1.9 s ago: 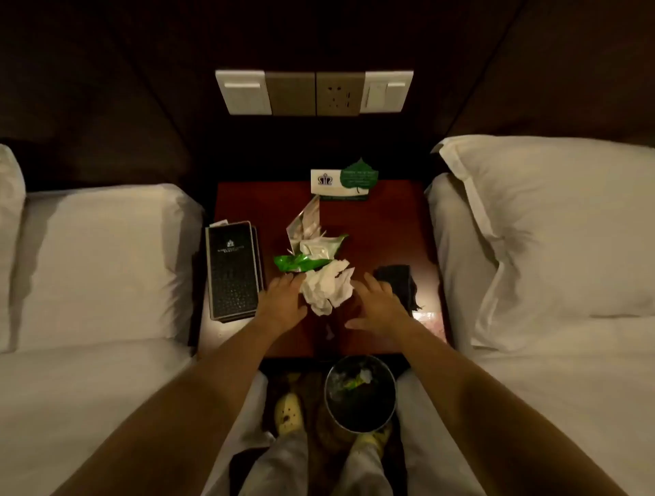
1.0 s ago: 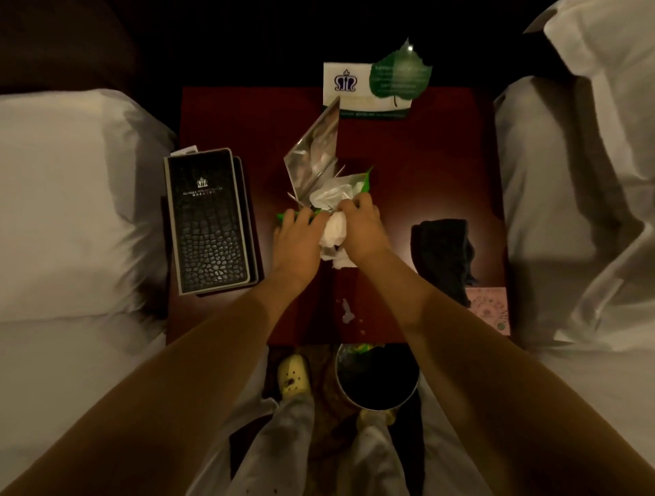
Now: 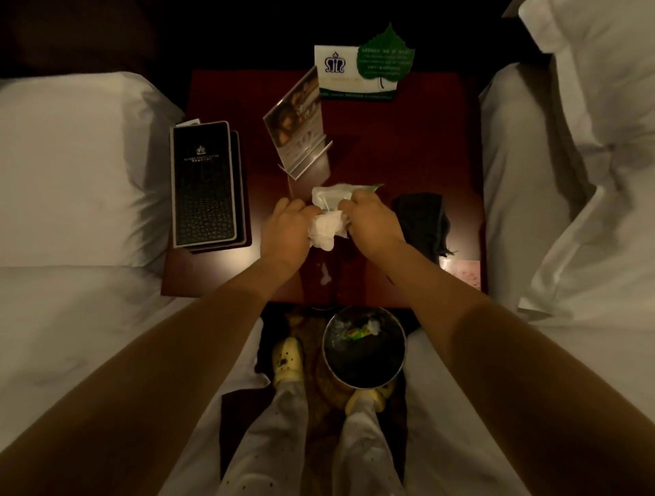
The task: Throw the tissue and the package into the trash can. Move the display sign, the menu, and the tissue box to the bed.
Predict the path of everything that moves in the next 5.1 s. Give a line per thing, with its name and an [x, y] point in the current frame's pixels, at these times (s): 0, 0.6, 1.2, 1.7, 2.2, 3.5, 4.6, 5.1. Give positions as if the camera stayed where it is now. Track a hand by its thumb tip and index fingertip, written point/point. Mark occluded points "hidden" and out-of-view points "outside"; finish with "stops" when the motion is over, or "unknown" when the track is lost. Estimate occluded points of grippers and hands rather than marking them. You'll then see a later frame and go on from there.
crumpled white tissue and green wrappers: [332, 216] [352, 312] [365, 360] [363, 344] [356, 337] stops
left hand: [313, 234]/[316, 213] [338, 348]/[340, 325] [352, 376]/[355, 344] [361, 363]/[356, 329] [365, 356]/[357, 318] [292, 234]/[242, 174] [277, 145]/[282, 148] [266, 135]/[270, 140]
right hand: [351, 218]/[345, 200] [379, 341]/[370, 322] [391, 370]/[383, 349] [377, 357]/[378, 336] [366, 351]/[376, 316] [320, 217]/[351, 142] [295, 160]/[319, 103] [299, 147]/[307, 106]

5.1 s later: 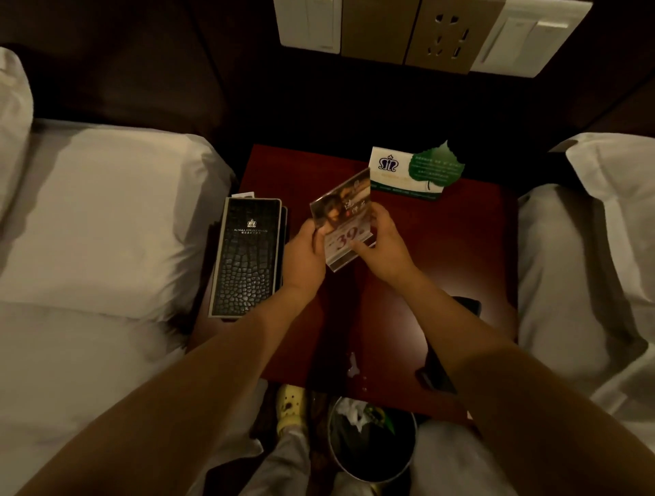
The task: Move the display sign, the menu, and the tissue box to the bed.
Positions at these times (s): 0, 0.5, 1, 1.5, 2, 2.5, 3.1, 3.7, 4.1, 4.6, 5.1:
acrylic display sign with 39: [343, 219] [293, 239] [156, 300] [21, 376] outside stops
black leather menu: [248, 257] [248, 257] [248, 257] [248, 257] [248, 257] [248, 257] [248, 257] [244, 256] [170, 270] [42, 290] [38, 299]
left hand: [323, 229]/[324, 230] [258, 253]/[254, 239] [78, 335]/[83, 311] outside outside outside [217, 277]/[195, 249] [219, 271]/[217, 254] [139, 288]/[133, 274] outside [20, 293]/outside
right hand: [350, 240]/[363, 203] [311, 259]/[315, 215] [162, 324]/[162, 284] [0, 408]/[31, 366] outside [40, 379]/[56, 311] [251, 279]/[273, 244] [236, 269]/[262, 255] [155, 273]/[176, 262] [12, 296]/[34, 283] [63, 284]/[89, 246]

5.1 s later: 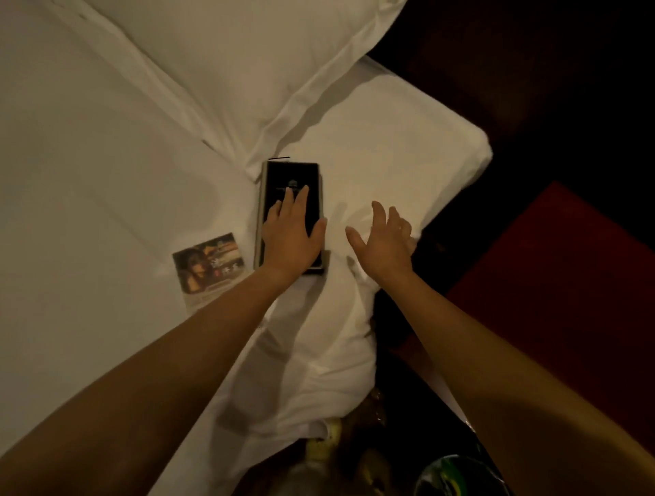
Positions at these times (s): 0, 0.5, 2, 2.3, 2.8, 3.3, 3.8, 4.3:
white card stand with green leaf: outside outside outside [621, 246] [428, 183] [374, 183] [378, 185] [372, 184]
left hand: [326, 214]/[301, 185] [510, 282]/[493, 237] outside [626, 273]/[625, 239] [419, 202]/[410, 175] [358, 199]/[341, 178] [369, 190]/[342, 152] [446, 205]/[440, 156]
right hand: [350, 224]/[378, 199] [524, 293]/[570, 269] outside [652, 290]/outside [455, 210]/[485, 186] [389, 202]/[405, 185] [383, 200]/[416, 182] [458, 228]/[497, 196]

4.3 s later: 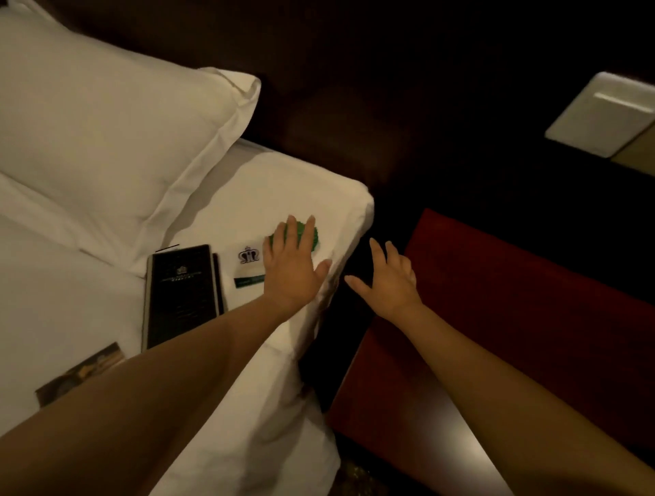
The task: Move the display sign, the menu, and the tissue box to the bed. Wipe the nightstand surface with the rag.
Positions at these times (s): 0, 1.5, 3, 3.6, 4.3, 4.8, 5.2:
dark gray rag: hidden outside outside outside outside [560, 387] [572, 319]
left hand: [328, 255]/[308, 213] [538, 366]/[528, 323] [528, 361]/[524, 322] [517, 368]/[515, 330] [451, 369]/[448, 329] stops
right hand: [346, 273]/[373, 236] [648, 474]/outside [605, 372]/[593, 346] [584, 467]/[577, 429] [490, 457]/[510, 429] [488, 358]/[515, 342] [519, 299]/[547, 290]

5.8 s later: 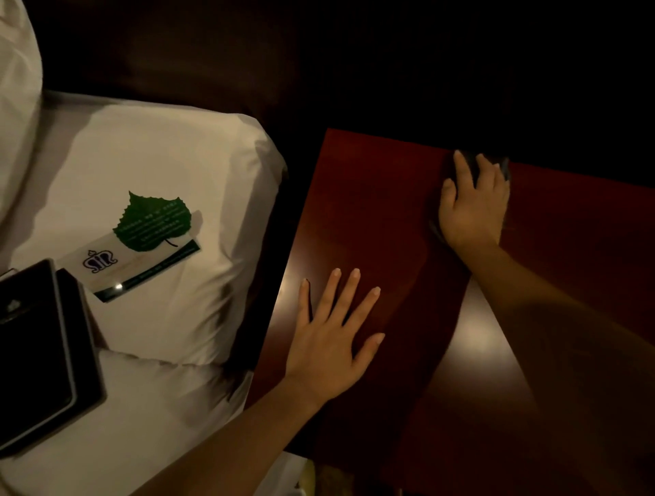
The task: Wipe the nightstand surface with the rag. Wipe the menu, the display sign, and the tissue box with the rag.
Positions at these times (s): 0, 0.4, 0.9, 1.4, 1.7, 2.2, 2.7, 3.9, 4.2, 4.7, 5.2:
black leather menu: [35, 354] [35, 354] [35, 354] [35, 354] [35, 354] [35, 354] [27, 353] outside outside outside outside
dark gray rag: [471, 197] [398, 192] [363, 205] [305, 370] [268, 465] outside outside outside outside outside outside
left hand: [378, 332]/[372, 288] [378, 333]/[371, 288] [348, 200]/[372, 168] [297, 386]/[303, 348] outside/[284, 441] outside [14, 383]/[11, 389] outside outside outside outside
right hand: [451, 180]/[463, 152] [382, 181]/[386, 142] [365, 222]/[367, 183] [314, 416]/[307, 364] outside/[268, 454] outside outside outside outside outside outside

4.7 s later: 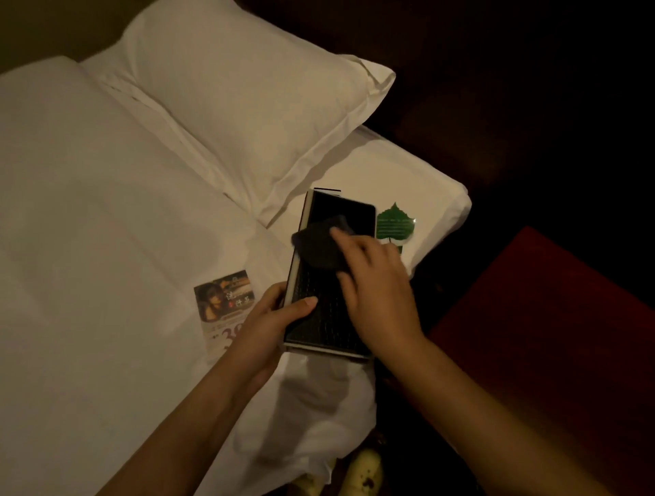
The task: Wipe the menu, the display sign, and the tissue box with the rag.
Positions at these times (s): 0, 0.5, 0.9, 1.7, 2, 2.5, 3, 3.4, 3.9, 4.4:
acrylic display sign with 39: [227, 315] [227, 315] [227, 315] [214, 263] [171, 142] outside outside outside [198, 26] [216, 209]
black leather menu: [331, 274] [314, 290] [300, 268] [299, 275] stops
dark gray rag: [325, 244] [358, 233] [345, 251] [238, 252] [118, 148] outside outside outside outside [360, 150]
left hand: [314, 302]/[314, 285] [299, 314]/[301, 302] [288, 286]/[284, 283] [190, 287]/[199, 277] [121, 191]/[124, 147] [4, 46]/outside [78, 52]/outside [182, 71]/outside [201, 94]/[195, 23] [188, 237]/[212, 220]
right hand: [341, 271]/[337, 226] [370, 244]/[372, 210] [355, 262]/[355, 229] [254, 265]/[242, 219] [176, 196]/[94, 94] [108, 126]/outside outside outside outside [383, 165]/[365, 135]

